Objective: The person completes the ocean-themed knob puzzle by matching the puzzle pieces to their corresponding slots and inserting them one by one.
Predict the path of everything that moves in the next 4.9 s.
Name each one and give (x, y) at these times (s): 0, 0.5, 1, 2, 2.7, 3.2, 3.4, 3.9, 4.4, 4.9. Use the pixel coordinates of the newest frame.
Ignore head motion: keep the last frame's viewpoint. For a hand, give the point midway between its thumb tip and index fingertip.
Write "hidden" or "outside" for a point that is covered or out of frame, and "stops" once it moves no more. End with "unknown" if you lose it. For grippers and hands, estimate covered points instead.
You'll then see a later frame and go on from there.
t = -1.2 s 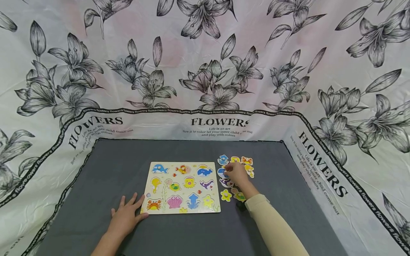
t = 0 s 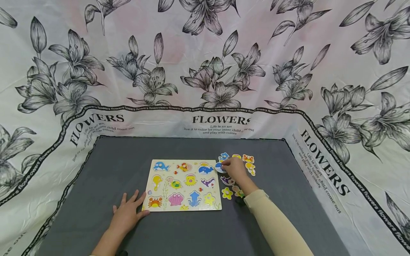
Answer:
blue whale puzzle piece: (220, 168) (216, 165) (212, 164) (204, 168) stops
right hand: (224, 165) (219, 163) (216, 162) (208, 165) (207, 166) (207, 167) (206, 167) (207, 168) (206, 167) (207, 159)

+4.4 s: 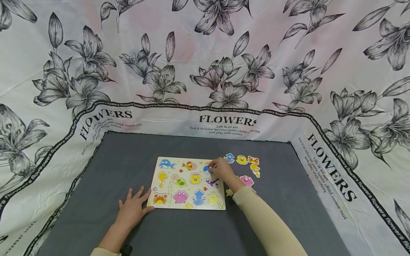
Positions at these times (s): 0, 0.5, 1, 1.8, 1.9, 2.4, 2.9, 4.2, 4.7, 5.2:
right hand: (212, 167) (212, 159) (220, 155) (234, 155) (236, 155) (243, 157) (250, 160) (258, 168) (256, 167) (251, 164)

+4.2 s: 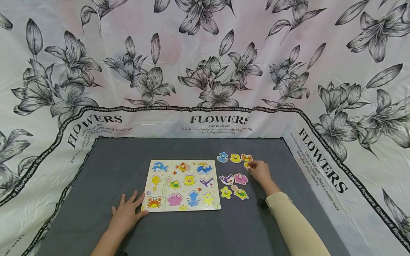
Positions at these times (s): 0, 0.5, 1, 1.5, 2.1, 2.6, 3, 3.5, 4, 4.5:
yellow seahorse puzzle piece: (248, 166) (247, 167) (243, 165) (237, 162) (228, 159) (220, 159) (212, 158) (205, 159) (198, 160) (190, 159)
right hand: (251, 166) (249, 165) (244, 162) (238, 160) (229, 157) (221, 157) (213, 156) (206, 158) (199, 158) (192, 158)

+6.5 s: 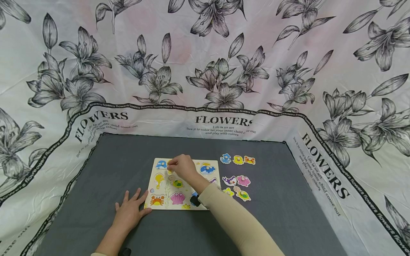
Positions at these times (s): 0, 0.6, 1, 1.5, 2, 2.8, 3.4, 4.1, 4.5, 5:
yellow seahorse puzzle piece: (170, 167) (162, 177) (159, 179) stops
right hand: (171, 166) (163, 175) (160, 177) (160, 180) (159, 180) (167, 169) (183, 163) (203, 165) (214, 170) (225, 176)

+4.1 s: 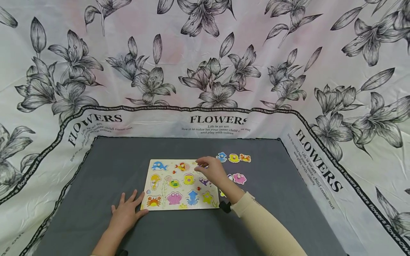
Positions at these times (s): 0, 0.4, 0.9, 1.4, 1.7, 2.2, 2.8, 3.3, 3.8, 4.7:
green turtle puzzle piece: (237, 192) (237, 192) (237, 192) (237, 192) (237, 192) (237, 191) (237, 190) (232, 183) (223, 176) (202, 171)
right hand: (198, 165) (209, 169) (220, 175) (233, 181) (236, 183) (239, 189) (240, 188) (235, 182) (225, 176) (202, 171)

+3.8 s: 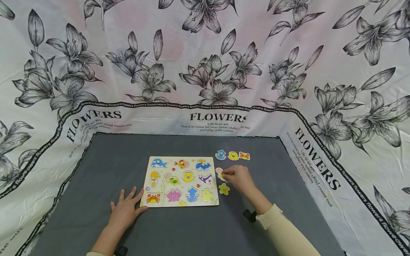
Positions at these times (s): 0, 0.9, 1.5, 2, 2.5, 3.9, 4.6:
green turtle puzzle piece: (223, 174) (203, 168) (184, 171) (176, 172) (171, 175) (171, 178) (172, 179)
right hand: (225, 174) (202, 169) (185, 171) (177, 172) (173, 173) (172, 178) (178, 165)

